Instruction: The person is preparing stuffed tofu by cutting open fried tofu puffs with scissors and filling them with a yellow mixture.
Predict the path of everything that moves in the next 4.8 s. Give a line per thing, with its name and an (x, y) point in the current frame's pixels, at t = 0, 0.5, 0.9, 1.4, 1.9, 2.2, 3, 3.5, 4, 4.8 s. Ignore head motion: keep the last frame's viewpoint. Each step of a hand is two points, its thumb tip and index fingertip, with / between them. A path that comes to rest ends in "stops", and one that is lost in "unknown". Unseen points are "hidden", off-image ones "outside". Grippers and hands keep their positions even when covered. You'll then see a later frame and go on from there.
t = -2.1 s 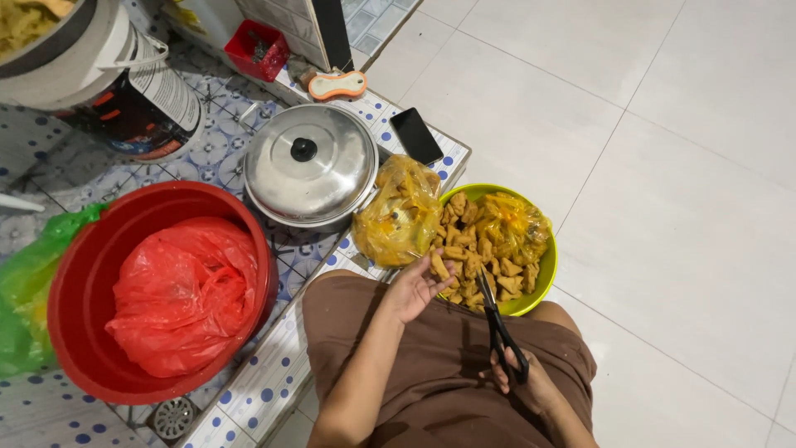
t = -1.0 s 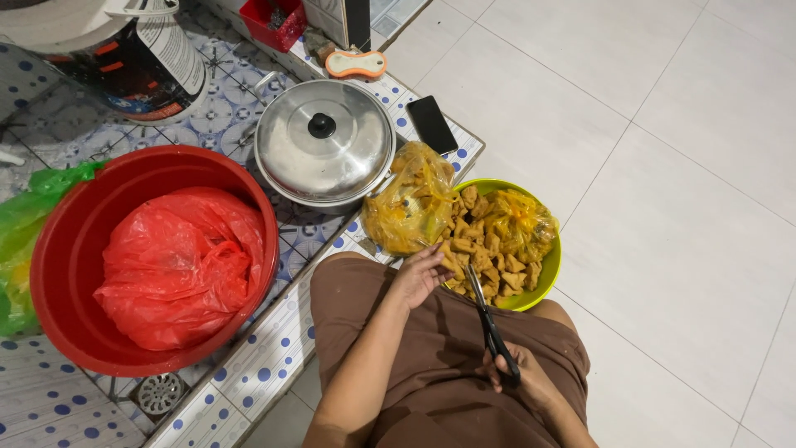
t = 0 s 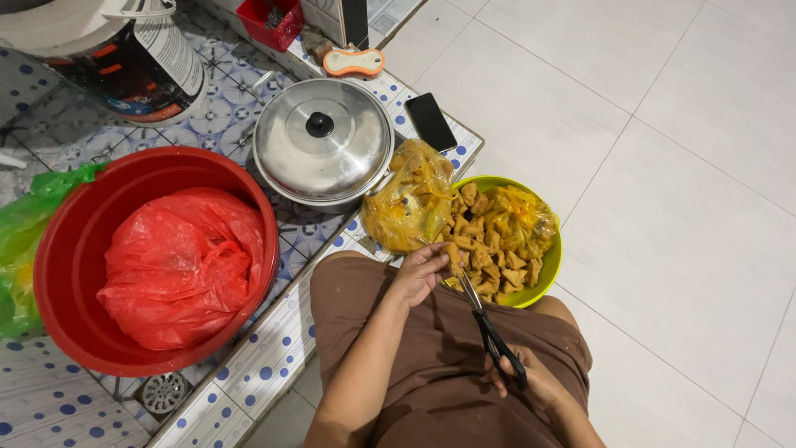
black-handled scissors: (483, 320) (478, 322) (480, 320) (485, 317) (486, 316) (487, 316) (516, 311) stops
fried tofu puff: (453, 258) (459, 261) (459, 259) (468, 274) (469, 275) (456, 263) hidden hidden hidden hidden
left hand: (446, 259)/(452, 246) (452, 267)/(457, 252) (452, 266)/(455, 254) (463, 279)/(465, 268) (465, 279)/(466, 268) (454, 269)/(454, 259) (456, 275)/(463, 264) (418, 203)/(422, 197) (421, 196)/(417, 192) (411, 205)/(413, 191)
right hand: (500, 358)/(488, 368) (496, 355)/(482, 367) (486, 350)/(489, 365) (498, 347)/(483, 360) (494, 344)/(485, 360) (506, 336)/(484, 357) (531, 329)/(506, 348) (533, 325)/(507, 344) stops

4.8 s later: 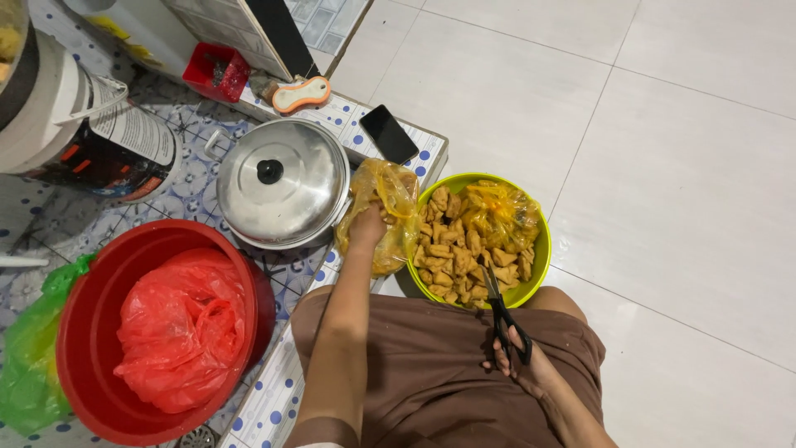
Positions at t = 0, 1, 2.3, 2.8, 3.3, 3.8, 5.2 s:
black-handled scissors: (500, 310) (467, 335) (458, 345) (456, 337) (456, 337) (465, 334) (506, 319)
fried tofu puff: hidden (425, 276) (425, 279) (428, 277) (428, 280) (443, 291) hidden
left hand: (381, 223)/(381, 208) (419, 278)/(419, 267) (418, 285)/(420, 270) (425, 287)/(426, 273) (424, 290)/(427, 273) (440, 297)/(438, 287) (428, 279)/(432, 266)
right hand: (514, 323)/(496, 346) (482, 368)/(476, 383) (479, 370)/(471, 390) (473, 368)/(469, 384) (471, 370)/(466, 383) (475, 363)/(467, 378) (519, 334)/(498, 354)

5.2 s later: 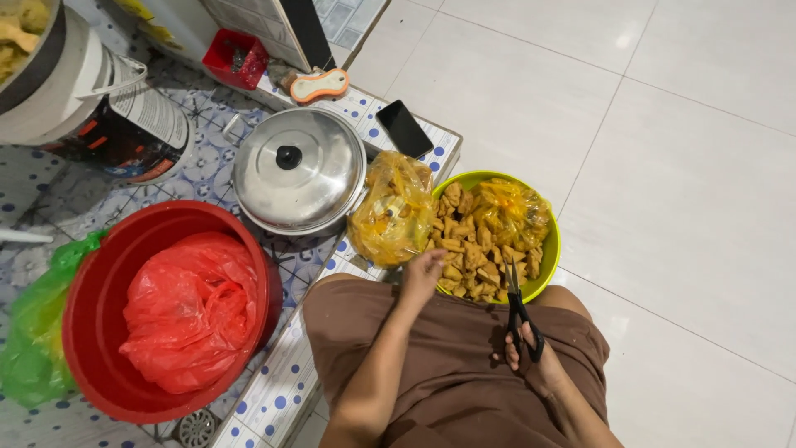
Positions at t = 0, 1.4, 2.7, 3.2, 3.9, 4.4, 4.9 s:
black-handled scissors: (516, 305) (518, 300) (474, 321) (471, 326) (474, 326) (474, 326) (480, 319)
fried tofu puff: hidden hidden (438, 258) (437, 259) (444, 264) (446, 265) (461, 279)
left hand: (440, 264)/(444, 252) (388, 210)/(389, 203) (430, 263)/(437, 249) (429, 265)/(433, 248) (435, 273)/(437, 254) (437, 273)/(440, 254) (455, 287)/(458, 267)
right hand: (529, 320)/(508, 339) (531, 313)/(510, 335) (490, 354)/(480, 368) (491, 355)/(481, 372) (495, 351)/(483, 372) (482, 354)/(487, 370) (496, 347)/(481, 364)

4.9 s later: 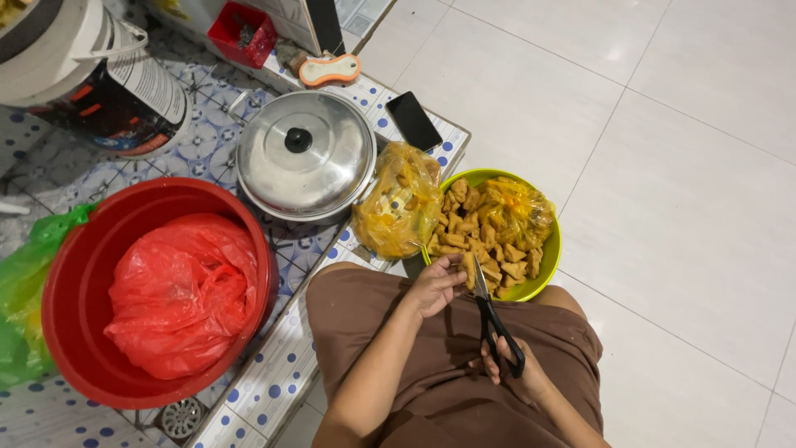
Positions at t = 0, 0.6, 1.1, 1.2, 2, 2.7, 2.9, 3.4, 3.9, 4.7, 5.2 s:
black-handled scissors: (486, 309) (486, 309) (497, 310) (500, 308) (503, 302) (511, 306) (511, 304) (507, 303) (501, 315) (494, 329) (493, 329)
left hand: (462, 276)/(464, 257) (460, 275)/(464, 255) (454, 268)/(451, 258) (451, 268)/(448, 258) (435, 226)/(436, 219) (410, 194)/(393, 184) (404, 202)/(392, 195) (413, 204)/(413, 190) (450, 268)/(452, 243) (445, 266)/(449, 246) (452, 275)/(457, 250)
right hand: (501, 335)/(484, 353) (490, 335)/(490, 352) (511, 326)/(493, 348) (512, 324)/(495, 345) (518, 318)/(497, 338) (519, 321)/(502, 340) (520, 319)/(504, 338) (518, 322)/(501, 340) (517, 349)/(504, 363) (517, 360)/(500, 379) (512, 355)/(502, 379)

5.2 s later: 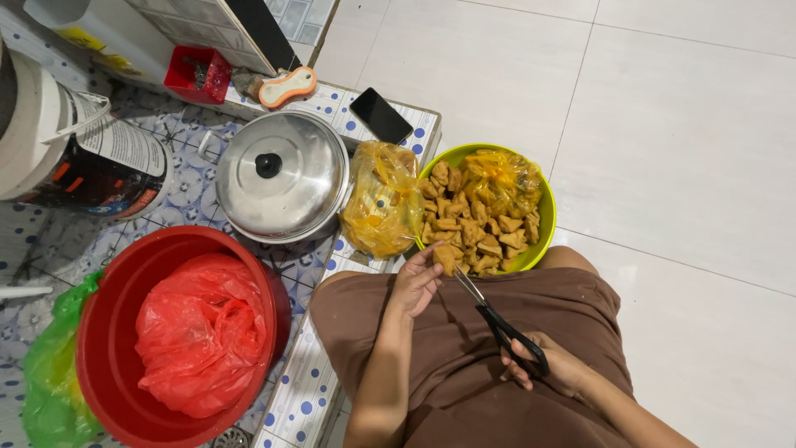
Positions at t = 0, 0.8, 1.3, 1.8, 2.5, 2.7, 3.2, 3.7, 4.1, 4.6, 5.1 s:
black-handled scissors: (490, 315) (493, 306) (492, 308) (507, 303) (530, 288) (529, 287) (528, 290) (527, 289) (528, 288) (528, 288) (517, 291)
yellow plastic bag of tofu puffs: (382, 200) (382, 200) (382, 200) (382, 200) (382, 200) (383, 202) (383, 184) (389, 193) stops
fried tofu puff: (445, 258) (461, 270) (461, 272) (459, 257) hidden hidden hidden hidden hidden hidden hidden
left hand: (441, 269)/(441, 242) (456, 279)/(459, 259) (455, 279)/(458, 260) (459, 264)/(457, 248) (428, 224)/(428, 208) (404, 248)/(386, 218) (363, 217)/(365, 210) (390, 223)/(389, 231) (392, 199)/(385, 198) (391, 197)/(386, 187) (394, 239)/(388, 226)
right hand: (512, 338)/(509, 362) (508, 333)/(503, 349) (503, 341)/(507, 351) (520, 323)/(508, 342) (548, 305)/(527, 328) (548, 305)/(525, 329) (546, 306)/(525, 330) (546, 303)/(525, 329) (546, 302)/(526, 329) (545, 302)/(525, 329) (537, 313)/(520, 336)

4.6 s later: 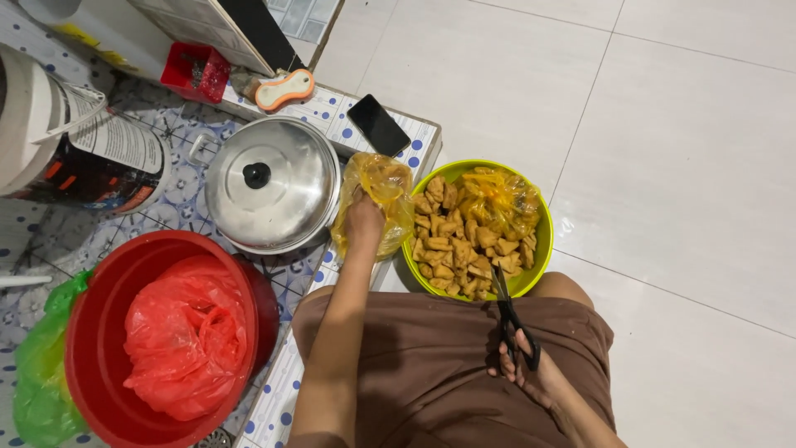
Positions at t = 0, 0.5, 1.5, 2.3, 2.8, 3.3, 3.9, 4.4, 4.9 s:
black-handled scissors: (507, 310) (495, 313) (452, 341) (452, 342) (452, 342) (458, 339) (460, 338) (463, 333) (465, 333)
fried tofu puff: hidden (379, 246) (417, 272) (416, 274) (416, 273) (423, 276) (425, 278) (430, 280) (437, 287)
left hand: (375, 207)/(372, 196) (372, 252)/(367, 239) (409, 279)/(407, 254) (409, 282)/(407, 256) (408, 279)/(404, 255) (418, 290)/(417, 262) (419, 289)/(418, 262) (427, 292)/(428, 268) (434, 298)/(434, 274)
right hand: (522, 326)/(501, 351) (512, 337)/(494, 359) (469, 377)/(467, 385) (471, 379)/(469, 389) (473, 379)/(471, 389) (478, 374)/(477, 386) (479, 373)/(476, 385) (478, 365)/(480, 382) (483, 363)/(476, 380)

